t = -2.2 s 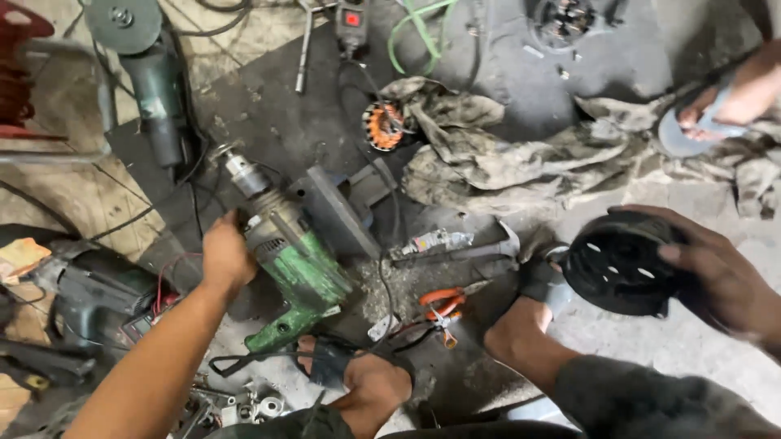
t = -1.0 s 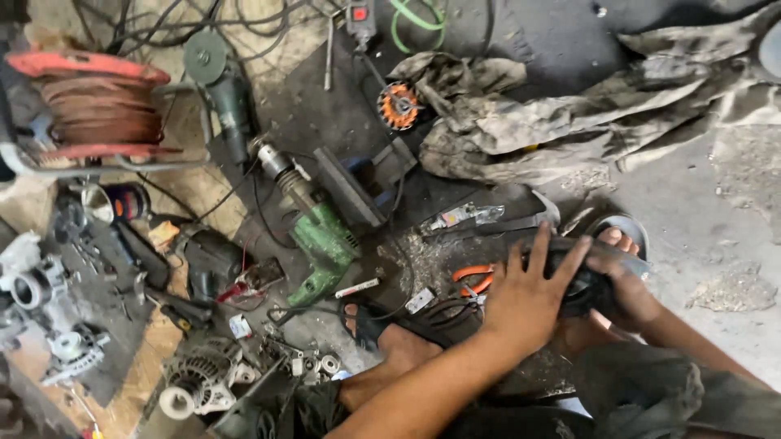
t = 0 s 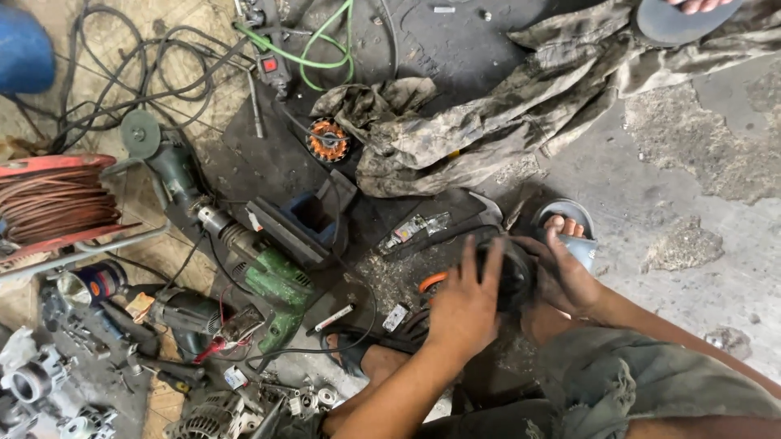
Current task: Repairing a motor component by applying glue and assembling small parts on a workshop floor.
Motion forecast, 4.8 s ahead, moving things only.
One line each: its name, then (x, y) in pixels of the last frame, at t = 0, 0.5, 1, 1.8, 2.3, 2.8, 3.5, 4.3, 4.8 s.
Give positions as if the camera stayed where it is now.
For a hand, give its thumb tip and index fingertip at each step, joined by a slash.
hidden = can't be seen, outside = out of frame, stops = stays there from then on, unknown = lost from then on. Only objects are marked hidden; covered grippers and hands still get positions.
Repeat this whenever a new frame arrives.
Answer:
round black motor housing: (510, 273) (515, 267) (508, 262) (607, 181) (597, 174) (609, 187) stops
dirty grey rag: (494, 122) (494, 122) (494, 122) (494, 122) (488, 117) (498, 113) (490, 111) (464, 76) (466, 101)
blue and yellow glue box: hidden hidden hidden hidden hidden hidden (400, 181) (424, 224) (431, 233)
claw hammer: (470, 223) (470, 223) (470, 223) (470, 223) (470, 223) (470, 223) (470, 223) (470, 223) (483, 272)
left hand: (501, 312)/(487, 241) (494, 279)/(478, 223) (418, 214)/(411, 199) (432, 175)/(398, 191) (454, 160)/(429, 164) (411, 160)/(408, 163) (387, 187)/(391, 194) (426, 246)/(423, 228) (436, 247)/(431, 240)
right hand: (555, 225)/(511, 232) (541, 243)/(518, 235) (525, 232)/(511, 231) (637, 154)/(635, 157) (582, 161)/(598, 135) (508, 198)/(508, 169) (472, 195)/(463, 157) (510, 34)/(517, 7) (497, 278)/(493, 265)

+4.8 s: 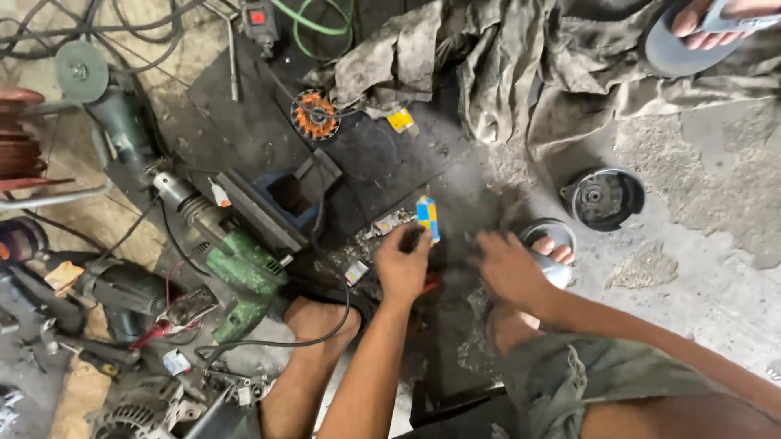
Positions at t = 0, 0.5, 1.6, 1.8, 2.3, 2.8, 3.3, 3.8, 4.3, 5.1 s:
blue and yellow glue box: (427, 219) (462, 206) (452, 204) stops
long silver glue tube: (387, 224) (387, 224) (387, 224) (387, 224) (414, 237) (462, 269) (466, 270) (455, 271) (475, 231) (479, 226)
orange-handled pliers: (431, 284) (431, 284) (431, 284) (431, 284) (431, 284) (431, 284) (431, 284) (431, 284) (431, 284) (431, 324)
claw hammer: (464, 265) (451, 282) stops
left hand: (427, 235)/(423, 226) (454, 209)/(444, 204) (359, 269)/(344, 253) (370, 244)/(353, 226) (398, 261)/(390, 257) (411, 304)/(407, 285) (440, 280)/(434, 278) (434, 267)/(436, 279) (373, 207)/(376, 220) (428, 347)/(422, 337)
right hand: (479, 272)/(476, 259) (484, 233)/(480, 217) (466, 248)/(449, 219) (457, 267)/(441, 241) (443, 259)/(431, 232) (453, 288)/(453, 264) (454, 283)/(452, 274) (457, 273)/(455, 265) (476, 244)/(475, 220) (486, 248)/(482, 220)

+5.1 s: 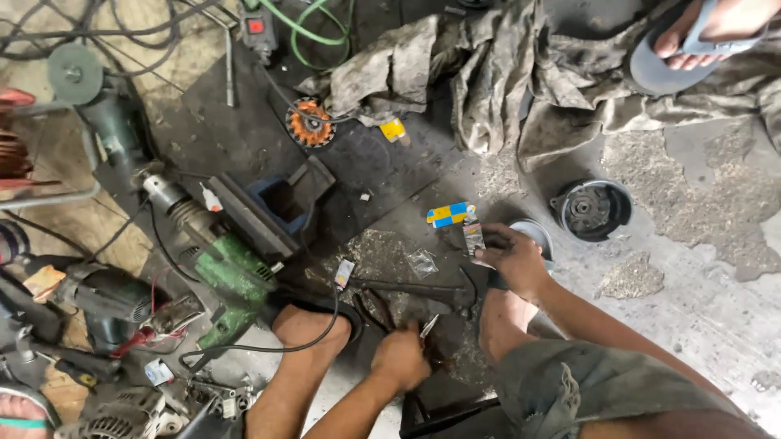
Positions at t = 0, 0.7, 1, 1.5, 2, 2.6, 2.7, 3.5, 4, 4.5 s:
long silver glue tube: (473, 235) (468, 233) (461, 235) (455, 230) (450, 238) (454, 238) (453, 237) stops
orange-handled pliers: (425, 332) (458, 261) (453, 263) (448, 261) (448, 263) (450, 263) (449, 259) (452, 257) (444, 255) (451, 253)
left hand: (420, 354)/(414, 344) (438, 283)/(431, 275) (438, 289)/(430, 277) (434, 284)/(427, 272) (436, 275)/(428, 273) (433, 282)/(430, 275) (431, 283)/(427, 269) (437, 282)/(433, 272) (431, 269)/(426, 262) (437, 281)/(435, 271)
right hand: (480, 257)/(477, 229) (471, 250)/(480, 236) (469, 250)/(481, 239) (463, 245)/(478, 238) (461, 251)/(473, 242) (460, 253)/(471, 238) (458, 253)/(469, 233) (457, 252)/(469, 229) (458, 247)/(464, 242) (461, 244)/(463, 242)

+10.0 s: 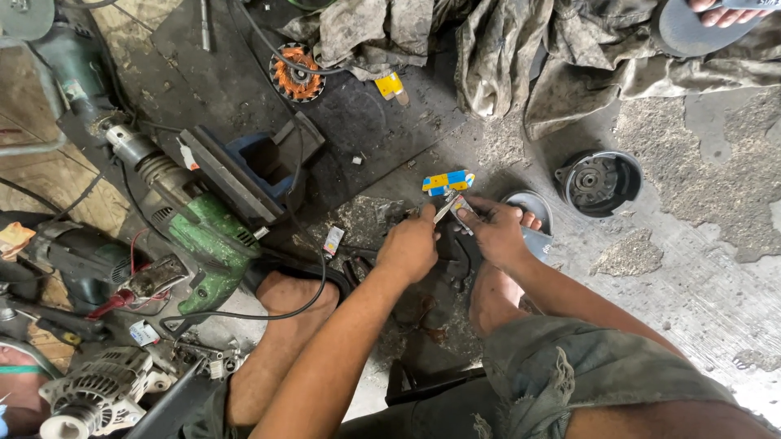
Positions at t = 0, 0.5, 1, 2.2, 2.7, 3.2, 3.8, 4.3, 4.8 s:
small white tube cap: (356, 160) (356, 160) (356, 160) (356, 160) (356, 160) (356, 160) (356, 160) (391, 185) (430, 213)
orange-handled pliers: (441, 213) (441, 212) (439, 210) (433, 211) (431, 212) (439, 211) (435, 257) (420, 282) (420, 282)
left hand: (434, 234)/(427, 225) (437, 230)/(428, 223) (437, 231)/(429, 227) (433, 230)/(423, 225) (424, 230)/(414, 220) (420, 224)/(417, 216) (430, 269)/(422, 254) (352, 177)/(353, 161) (432, 220)/(423, 209)
right hand: (456, 213)/(466, 203) (459, 211)/(464, 202) (461, 210)/(462, 200) (467, 207)/(460, 188) (474, 195)/(468, 187) (468, 211)/(472, 201) (471, 211)/(468, 204) (473, 217)/(468, 208) (470, 222)/(462, 213)

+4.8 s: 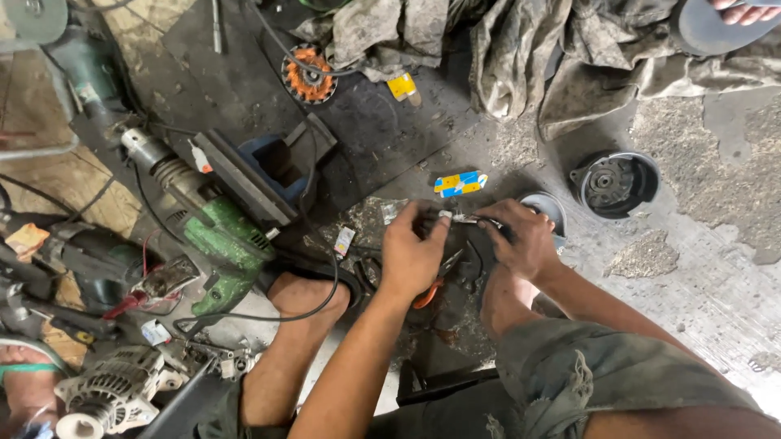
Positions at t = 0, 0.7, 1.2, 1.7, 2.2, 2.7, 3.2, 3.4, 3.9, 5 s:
long silver glue tube: (471, 219) (472, 229) (470, 238) (474, 246) (486, 253) (428, 203) (360, 139) stops
short silver glue tube: (344, 241) (344, 241) (344, 241) (344, 241) (344, 241) (344, 241) (385, 247) (403, 249) (452, 255) (456, 256)
small white tube cap: (445, 216) (448, 223) (452, 235) hidden hidden hidden (344, 163) stops
left hand: (448, 222)/(438, 212) (448, 227)/(443, 226) (453, 243)/(452, 230) (454, 250)/(452, 234) (465, 253)/(457, 248) (398, 222)/(395, 223) (363, 242)/(335, 217) (362, 235)/(343, 223) (453, 282)/(463, 271) (441, 235)/(444, 271)
right hand: (485, 224)/(477, 215) (478, 234)/(471, 224) (478, 234)/(472, 234) (472, 241)/(475, 241) (474, 253)/(474, 247) (481, 220)/(461, 229) (461, 230)/(459, 225) (459, 232)/(457, 227) (464, 247)/(456, 234) (470, 250)/(463, 241)

